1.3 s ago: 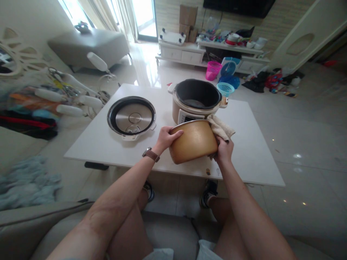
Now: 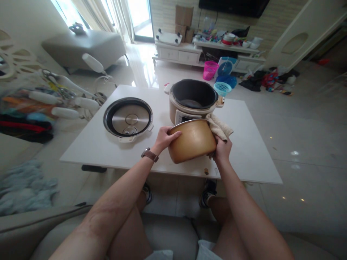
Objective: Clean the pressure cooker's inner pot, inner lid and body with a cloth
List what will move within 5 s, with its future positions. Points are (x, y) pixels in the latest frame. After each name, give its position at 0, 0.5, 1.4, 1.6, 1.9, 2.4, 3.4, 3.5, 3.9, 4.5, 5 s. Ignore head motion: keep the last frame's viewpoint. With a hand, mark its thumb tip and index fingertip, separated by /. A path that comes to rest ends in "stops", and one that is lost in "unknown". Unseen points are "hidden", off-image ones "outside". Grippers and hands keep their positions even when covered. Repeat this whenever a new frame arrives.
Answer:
golden inner pot: (191, 141) (187, 147) (193, 140) (192, 141) (191, 145) (193, 142) (187, 144) (182, 149) (189, 141) (190, 141) (185, 146)
beige patterned cloth: (219, 128) (198, 132) (220, 128) (219, 126) (204, 129) (218, 124) (203, 132) (196, 133) (216, 126) (217, 130) (198, 130)
left hand: (181, 132)/(171, 138) (183, 132)/(171, 138) (178, 133)/(171, 139) (181, 131)/(172, 139) (184, 132)/(172, 139) (180, 133)/(170, 140) (180, 129)/(169, 138) (179, 130)/(168, 138) (174, 132)/(165, 140) (178, 130)/(168, 138) (179, 130)/(168, 138)
right hand: (214, 134)/(216, 130) (199, 148)/(195, 138) (216, 133)/(217, 129) (215, 133)/(216, 128) (205, 143)/(201, 132) (215, 132)/(215, 127) (203, 145)/(202, 134) (198, 151)/(194, 139) (212, 136)/(214, 129) (214, 134)/(214, 131) (200, 146)/(197, 135)

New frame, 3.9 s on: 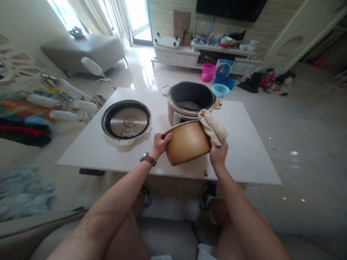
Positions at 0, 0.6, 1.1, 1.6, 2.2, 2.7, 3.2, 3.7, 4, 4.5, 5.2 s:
golden inner pot: (188, 143) (189, 143) (184, 147) (188, 143) (188, 143) (184, 150) (188, 143) (188, 143) (181, 149) (186, 142) (187, 142)
beige patterned cloth: (214, 128) (215, 132) (196, 132) (216, 131) (215, 129) (195, 132) (215, 132) (215, 130) (195, 133) (212, 128) (210, 128)
right hand: (210, 137)/(212, 130) (212, 135)/(212, 133) (198, 148)/(195, 137) (213, 136)/(212, 133) (212, 135)/(212, 131) (197, 149)/(192, 138) (213, 137)/(212, 134) (212, 137)/(212, 133) (193, 152)/(193, 142) (208, 139)/(210, 132) (208, 141)/(209, 132)

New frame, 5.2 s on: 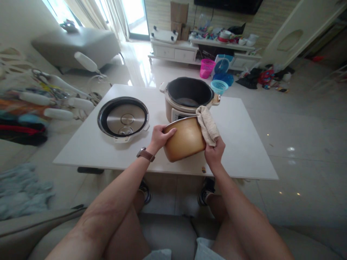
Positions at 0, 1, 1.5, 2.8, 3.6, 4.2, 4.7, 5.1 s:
beige patterned cloth: (208, 125) (213, 127) (209, 125) (212, 126) (206, 125) (212, 125) (198, 128) (198, 128)
left hand: (176, 129)/(165, 137) (168, 132)/(161, 139) (175, 130)/(164, 137) stops
right hand: (206, 137)/(207, 129) (210, 133)/(210, 129) (206, 136)/(208, 129) (208, 134)/(210, 128) (205, 136)/(206, 129) (209, 133)/(210, 129) (199, 143)/(197, 133) (201, 141)/(199, 131)

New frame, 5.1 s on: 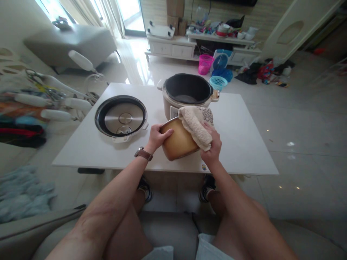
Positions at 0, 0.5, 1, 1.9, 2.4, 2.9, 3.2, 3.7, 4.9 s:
golden inner pot: (182, 139) (185, 135) (185, 136) (185, 136) (187, 136) (175, 147) (183, 140) (186, 135) (184, 136)
beige patterned cloth: (197, 126) (213, 123) (210, 121) (210, 120) (214, 122) (191, 128) (199, 124) (214, 123) (203, 122)
right hand: (200, 139)/(198, 128) (210, 130)/(210, 126) (208, 132)/(209, 125) (207, 130)/(209, 125) (210, 130)/(211, 125) (190, 148)/(185, 138) (202, 137)/(200, 127) (212, 129)/(211, 126) (204, 134)/(205, 124)

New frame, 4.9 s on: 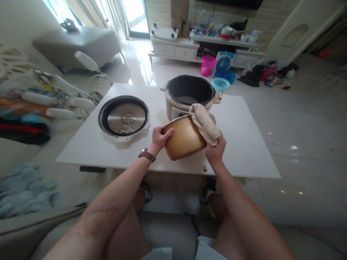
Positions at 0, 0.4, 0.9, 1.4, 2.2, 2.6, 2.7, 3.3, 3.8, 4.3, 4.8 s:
golden inner pot: (185, 137) (188, 137) (188, 138) (175, 148) (187, 137) (188, 138) (187, 137) (185, 140) (188, 138) (187, 138) (184, 142)
beige patterned cloth: (205, 123) (217, 127) (215, 125) (190, 129) (215, 127) (214, 124) (211, 122) (204, 125) (216, 125) (210, 123) (199, 127)
right hand: (206, 136)/(207, 126) (214, 133)/(214, 131) (212, 131)/(213, 128) (187, 150)/(185, 140) (214, 132)/(213, 129) (211, 132)/(212, 127) (209, 133)/(209, 126) (206, 137)/(205, 128) (214, 131)/(214, 128) (208, 135)/(209, 127) (201, 140)/(199, 130)

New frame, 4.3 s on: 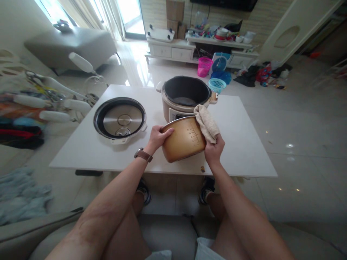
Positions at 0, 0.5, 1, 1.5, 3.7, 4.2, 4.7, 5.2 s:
golden inner pot: (184, 139) (181, 143) (185, 139) (184, 140) hidden (175, 144) (179, 137) (179, 144)
beige patterned cloth: (207, 123) (195, 127) (213, 126) (211, 125) (159, 158) (204, 139) (165, 154) (217, 131)
left hand: (174, 129)/(162, 137) (172, 130)/(161, 138) (165, 134)/(159, 140) (172, 131)/(160, 138) unknown
right hand: (205, 135)/(206, 128) (198, 141)/(196, 131) (210, 132)/(210, 130) (208, 132)/(209, 128) (163, 174)/(153, 168) (196, 152)/(203, 139) (171, 169)/(164, 163) (218, 134)/(218, 132)

